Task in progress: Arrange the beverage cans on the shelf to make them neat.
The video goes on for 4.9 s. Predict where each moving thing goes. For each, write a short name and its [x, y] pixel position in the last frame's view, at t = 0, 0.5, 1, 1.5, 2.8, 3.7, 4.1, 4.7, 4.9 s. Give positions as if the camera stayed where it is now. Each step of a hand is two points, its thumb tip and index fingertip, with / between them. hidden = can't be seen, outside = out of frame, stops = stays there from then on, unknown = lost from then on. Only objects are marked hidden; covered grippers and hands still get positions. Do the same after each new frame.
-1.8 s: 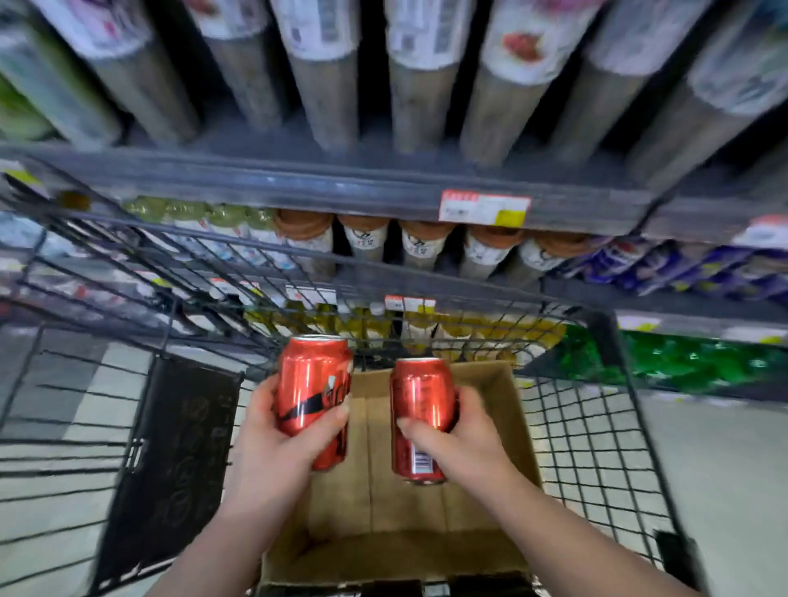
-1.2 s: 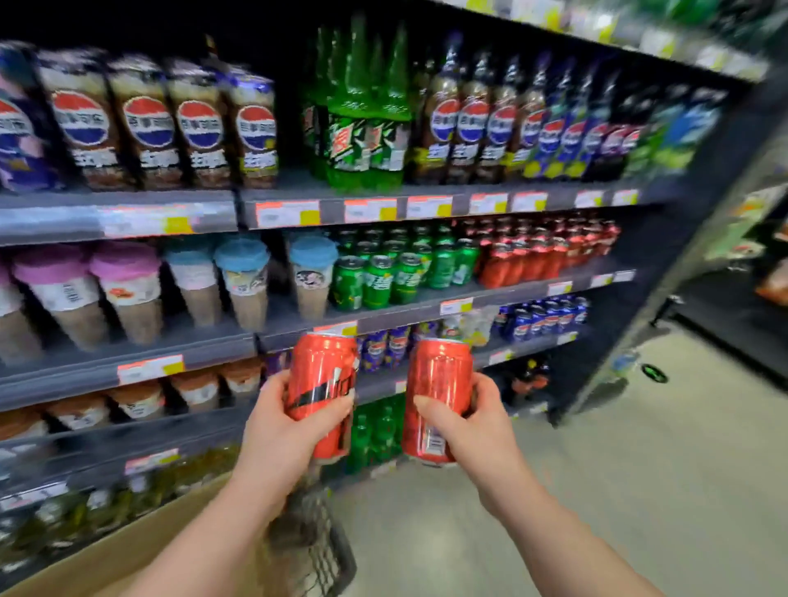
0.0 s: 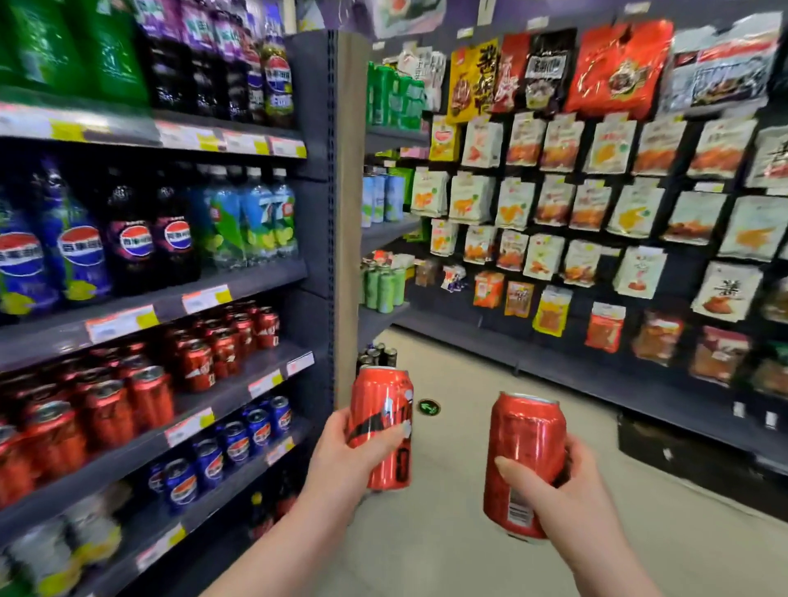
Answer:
red cola can: [380, 426] [394, 342] [301, 343] [236, 332] [224, 326] [226, 332] [231, 334] [274, 326] [284, 320]
red cola can: [524, 464] [460, 343] [345, 341] [283, 336] [253, 345] [252, 343] [254, 328] [259, 333] [259, 333]
left hand: [409, 439]/[378, 405] [411, 341]/[371, 340] [312, 342]/[279, 347] [252, 335]/[223, 337] [238, 328]/[207, 332] [239, 334]/[209, 337] [244, 334]/[220, 340] [286, 328]/[258, 331] [261, 342]/[240, 342]
right hand: [489, 467]/[530, 432] [444, 350]/[452, 330] [335, 347]/[341, 326] [271, 341]/[282, 325] [251, 356]/[256, 339] [250, 355]/[255, 340] [249, 332]/[249, 329] [267, 329]/[271, 317] [275, 326]/[285, 312]

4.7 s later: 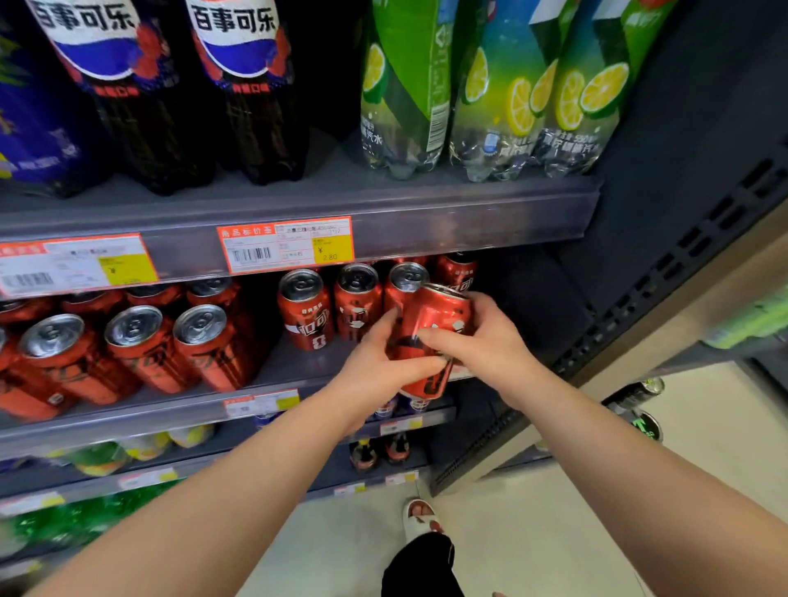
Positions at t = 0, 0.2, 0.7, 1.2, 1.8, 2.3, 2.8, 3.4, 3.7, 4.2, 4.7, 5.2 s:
red cola can: [430, 338] [469, 308] [455, 305] [443, 333] stops
red cola can with white lettering: [307, 310] [307, 310] [307, 310] [313, 310] [307, 324] [303, 324] [298, 332] stops
red cola can with white lettering: [357, 302] [357, 302] [357, 302] [357, 301] [355, 319] [357, 319] [359, 320] [363, 317] [366, 319] [369, 323] [366, 322] [351, 320]
left hand: [450, 362]/[410, 306] [399, 344]/[372, 312] [318, 359]/[299, 333] [320, 329]/[299, 265] [312, 336]/[307, 271] [317, 314]/[300, 275] [316, 327]/[297, 281] [313, 326]/[296, 280] [312, 325]/[295, 279] [312, 325]/[296, 278] [312, 326]/[297, 279] [311, 322]/[301, 272]
right hand: [417, 332]/[445, 297] [449, 307]/[487, 276] [440, 321]/[469, 277] [356, 299]/[360, 250] [350, 331]/[334, 277] [352, 320]/[339, 270] [357, 326]/[338, 277] [356, 324]/[349, 280] [347, 318]/[347, 270] [352, 331]/[364, 293] [360, 334]/[350, 287] [330, 324]/[352, 290]

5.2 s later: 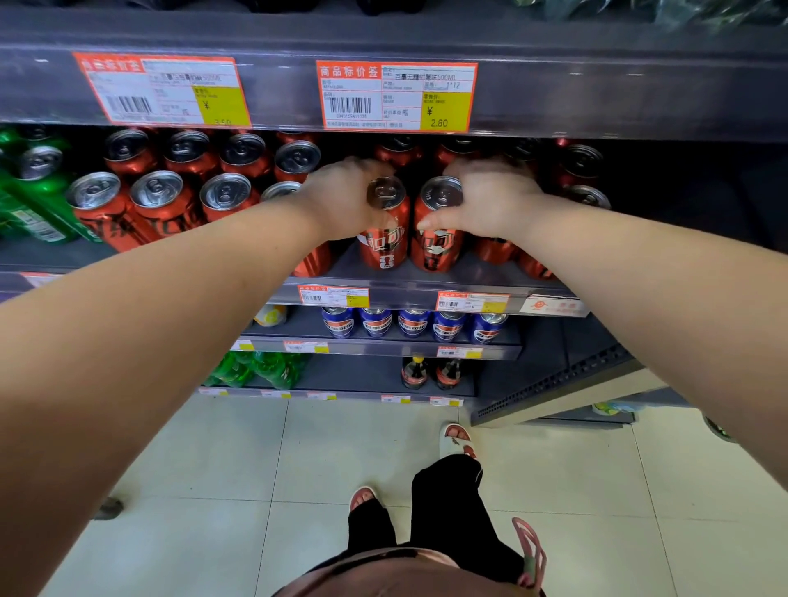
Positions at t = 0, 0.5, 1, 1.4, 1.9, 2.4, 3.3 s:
red cola can: [549, 246] [549, 246] [549, 246] [549, 246] [566, 239] [546, 259] [546, 259]
red cola can: [495, 246] [508, 217] [509, 230] [507, 226] [498, 244] stops
red cola can with white lettering: [384, 225] [390, 243] [390, 243] [390, 243] [390, 243] [389, 225] [386, 222]
left hand: [393, 220]/[391, 164] [417, 221]/[418, 150] [436, 225]/[446, 173] [434, 221]/[446, 171] [429, 228]/[444, 166] [389, 232]/[389, 167] [387, 235]/[388, 171]
right hand: [414, 224]/[443, 193] [515, 218]/[515, 163] [495, 243]/[502, 175] [513, 232]/[520, 160] [567, 246]/[554, 191] [430, 235]/[437, 153] [441, 243]/[437, 168]

